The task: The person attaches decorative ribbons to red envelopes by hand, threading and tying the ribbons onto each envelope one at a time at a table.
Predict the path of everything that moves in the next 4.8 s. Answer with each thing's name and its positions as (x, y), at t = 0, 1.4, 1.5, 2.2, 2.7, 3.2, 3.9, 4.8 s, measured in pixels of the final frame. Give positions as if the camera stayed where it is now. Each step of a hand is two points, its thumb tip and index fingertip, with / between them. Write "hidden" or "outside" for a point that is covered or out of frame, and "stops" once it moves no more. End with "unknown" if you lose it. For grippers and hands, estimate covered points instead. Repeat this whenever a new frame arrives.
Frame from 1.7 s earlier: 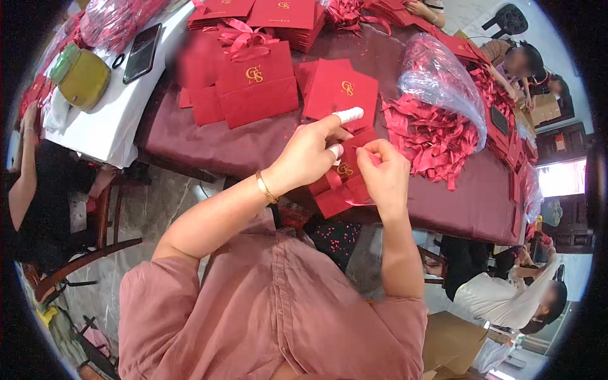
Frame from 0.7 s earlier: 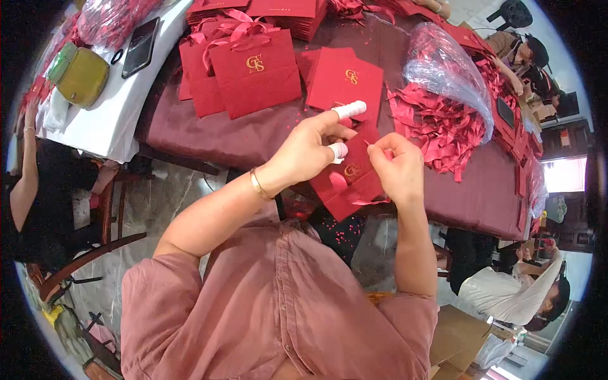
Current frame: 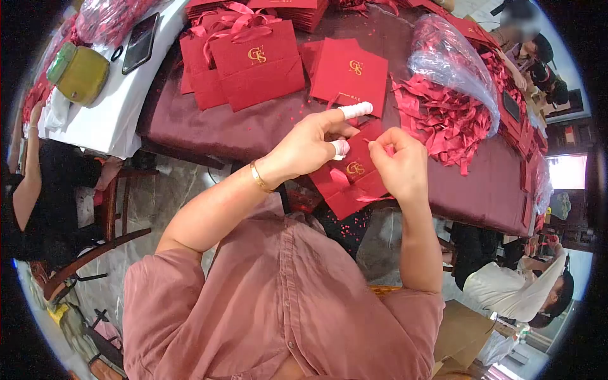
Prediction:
red paper gift bag with gold logo: (352, 171) (356, 123) (362, 124) (374, 117) (349, 106) (334, 86) (321, 90) (275, 91)
red satin ribbon: (357, 195) (364, 139) (368, 141) (386, 124) (358, 116) (324, 89) (321, 99) (244, 53)
left hand: (345, 149)/(367, 110) (315, 84)/(324, 69) (314, 89)/(351, 59) (319, 97)/(348, 37) (294, 120)/(328, 70) (252, 78)/(272, 50) (273, 57)/(268, 69) (282, 101)/(289, 69)
right hand: (373, 142)/(381, 146) (386, 121)/(385, 107) (391, 120)/(390, 105) (407, 110)/(408, 94) (388, 99)/(386, 84) (376, 81)/(377, 67) (359, 89)/(360, 73) (359, 107)/(366, 100)

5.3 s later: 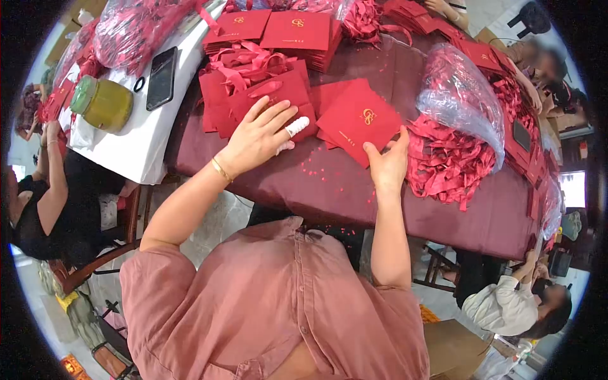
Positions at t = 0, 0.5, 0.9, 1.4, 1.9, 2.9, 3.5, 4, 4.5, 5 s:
red paper gift bag with gold logo: (361, 123) (360, 176) (359, 178) (359, 177) (349, 184) (337, 168) (343, 163) (343, 163) (347, 165) (347, 176)
red satin ribbon: hidden hidden (406, 137) (399, 136) (392, 151) (371, 154) (374, 161) (374, 161) (384, 151) (386, 160)
left hand: (290, 144)/(305, 122) (340, 165)/(353, 132) (337, 166)/(353, 139) (328, 160)/(346, 129) (328, 164)/(348, 134) (325, 122)/(321, 93) (116, 375)/(74, 353) outside (341, 130)/(344, 110) (340, 147)/(348, 120)
right hand: (368, 144)/(404, 128) (391, 171)/(396, 154) (406, 134)/(407, 123) (379, 158)/(381, 155) (347, 168)/(352, 167) (357, 163)/(365, 149) (239, 188)/(229, 206) (269, 180)/(251, 192) (406, 136)/(416, 150) (414, 145)/(419, 154)

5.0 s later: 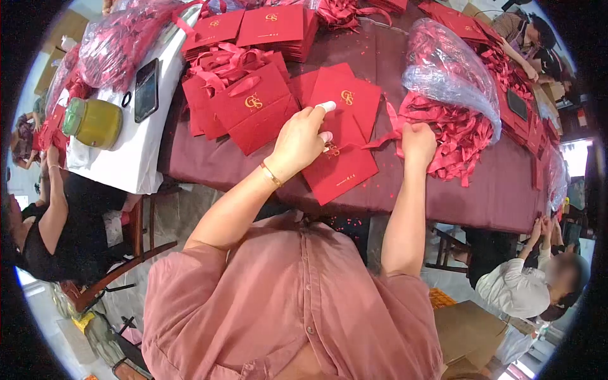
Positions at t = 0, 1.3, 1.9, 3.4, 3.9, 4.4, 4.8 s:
red paper gift bag with gold logo: (337, 161) (333, 172) (335, 177) (335, 176) (332, 180) (333, 184) (334, 178)
red satin ribbon: (378, 142) (345, 165) (333, 193) (334, 203) stops
left hand: (327, 133)/(331, 105) (325, 141)/(333, 111) (333, 151)/(342, 113) (322, 154)/(333, 119) (324, 153)/(324, 115) (328, 160)/(331, 121) (325, 161)/(326, 120)
right hand: (405, 123)/(412, 132) (353, 146)/(356, 140) (350, 145)/(356, 145) (342, 146)/(345, 148) (340, 146)/(346, 146) (340, 151)/(349, 151) (341, 152)/(341, 154)

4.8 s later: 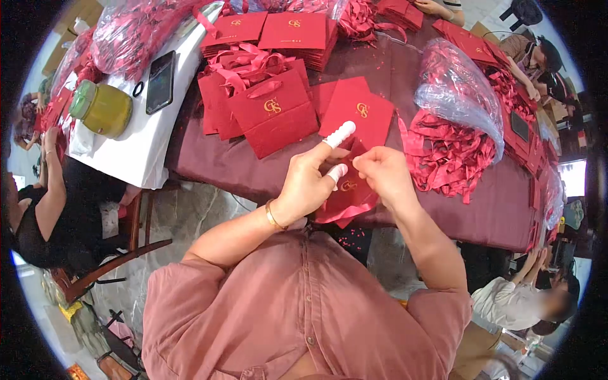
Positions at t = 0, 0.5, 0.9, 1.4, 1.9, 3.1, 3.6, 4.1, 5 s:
red paper gift bag with gold logo: (349, 188) (345, 191) (352, 165) (363, 180) (379, 171) (377, 176) (368, 180) (372, 172) (354, 182)
red satin ribbon: (346, 213) (342, 212) (360, 180) (371, 194) (352, 203) (355, 198) (346, 201) (369, 133) (350, 134)
left hand: (342, 171)/(346, 131) (338, 167)/(341, 125) (327, 140)/(321, 99) (326, 148)/(355, 118) (333, 186)/(352, 140) (312, 174)/(348, 150) (329, 148)/(325, 155) (317, 133)/(318, 113) (329, 174)/(336, 146)
right hand: (357, 163)/(355, 165) (351, 160)/(356, 162) (398, 143)/(403, 129) (390, 159)/(391, 146) (408, 155)/(406, 144) (405, 163)/(405, 152) (398, 168)/(395, 155) (370, 210)/(374, 184) (412, 124)/(413, 122)

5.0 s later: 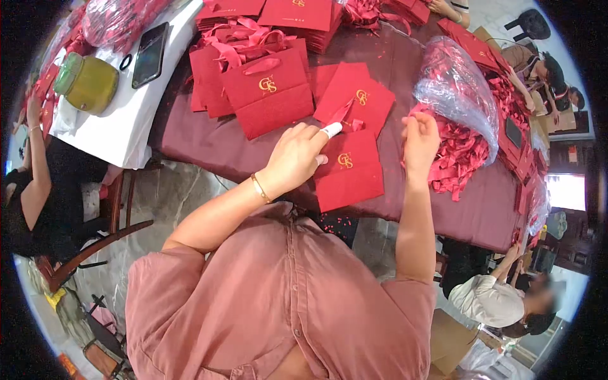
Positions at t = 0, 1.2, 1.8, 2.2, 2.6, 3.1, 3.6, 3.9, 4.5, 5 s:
red paper gift bag with gold logo: (348, 170) (338, 178) (335, 180) (336, 185) (340, 185) (340, 182) (341, 184) (340, 186) (340, 192) (337, 193)
red satin ribbon: (348, 121) (343, 124) (341, 125) (341, 128) (351, 129) (346, 125) (344, 127) (348, 128) (342, 135) (344, 137)
red satin ribbon: (409, 128) (396, 184) (394, 185) (394, 185) (397, 180) (399, 194) (397, 195) (396, 197) stops
left hand: (322, 160)/(332, 132) (315, 160)/(334, 118) (318, 160)/(332, 121) (318, 164)/(335, 127) (322, 161)/(339, 144) (321, 162)/(334, 127) (323, 167)/(339, 129) (324, 166)/(339, 133) (320, 171)/(334, 145) (320, 171)/(335, 143)
right hand: (411, 117)/(412, 115) (336, 154)/(346, 157) (337, 157)/(346, 159) (338, 158)/(346, 160) (337, 161)/(344, 163) (340, 159)/(346, 160) (339, 159)/(347, 160) (336, 161)/(342, 162) (339, 165)/(345, 165) (333, 170)/(341, 170)

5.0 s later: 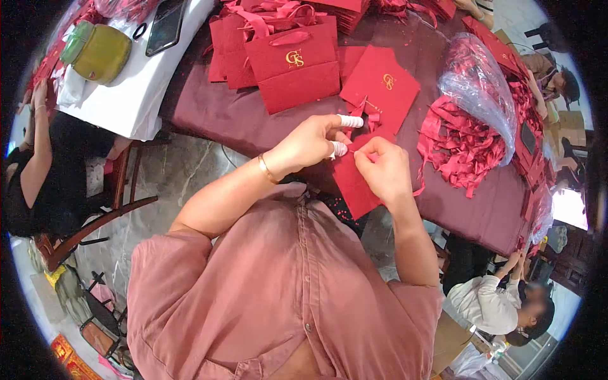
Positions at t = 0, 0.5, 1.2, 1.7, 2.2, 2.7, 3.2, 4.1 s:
red paper gift bag with gold logo: (360, 177) (375, 162) (375, 163) (368, 157) (361, 166) (360, 169) (372, 151) (403, 163)
red satin ribbon: (371, 120) (371, 108) (370, 106) (368, 106) (375, 112) (375, 112) (385, 118) (360, 146)
red satin ribbon: (418, 190) (415, 194) (385, 197) (385, 182) (381, 187) (378, 192) (383, 166) (370, 187)
left hand: (344, 152)/(361, 125) (343, 145)/(365, 118) (354, 141)/(357, 108) (347, 138)/(357, 109) (362, 129)/(380, 102) (366, 134)/(392, 107) (361, 121)/(375, 85) (351, 127)/(398, 120)
right hand: (358, 152)/(365, 153) (358, 146)/(365, 148) (426, 174)/(434, 175) (439, 174)/(439, 171) (385, 135)/(388, 131) (383, 135)/(389, 137) (400, 118)/(415, 111) (429, 143)/(429, 133)

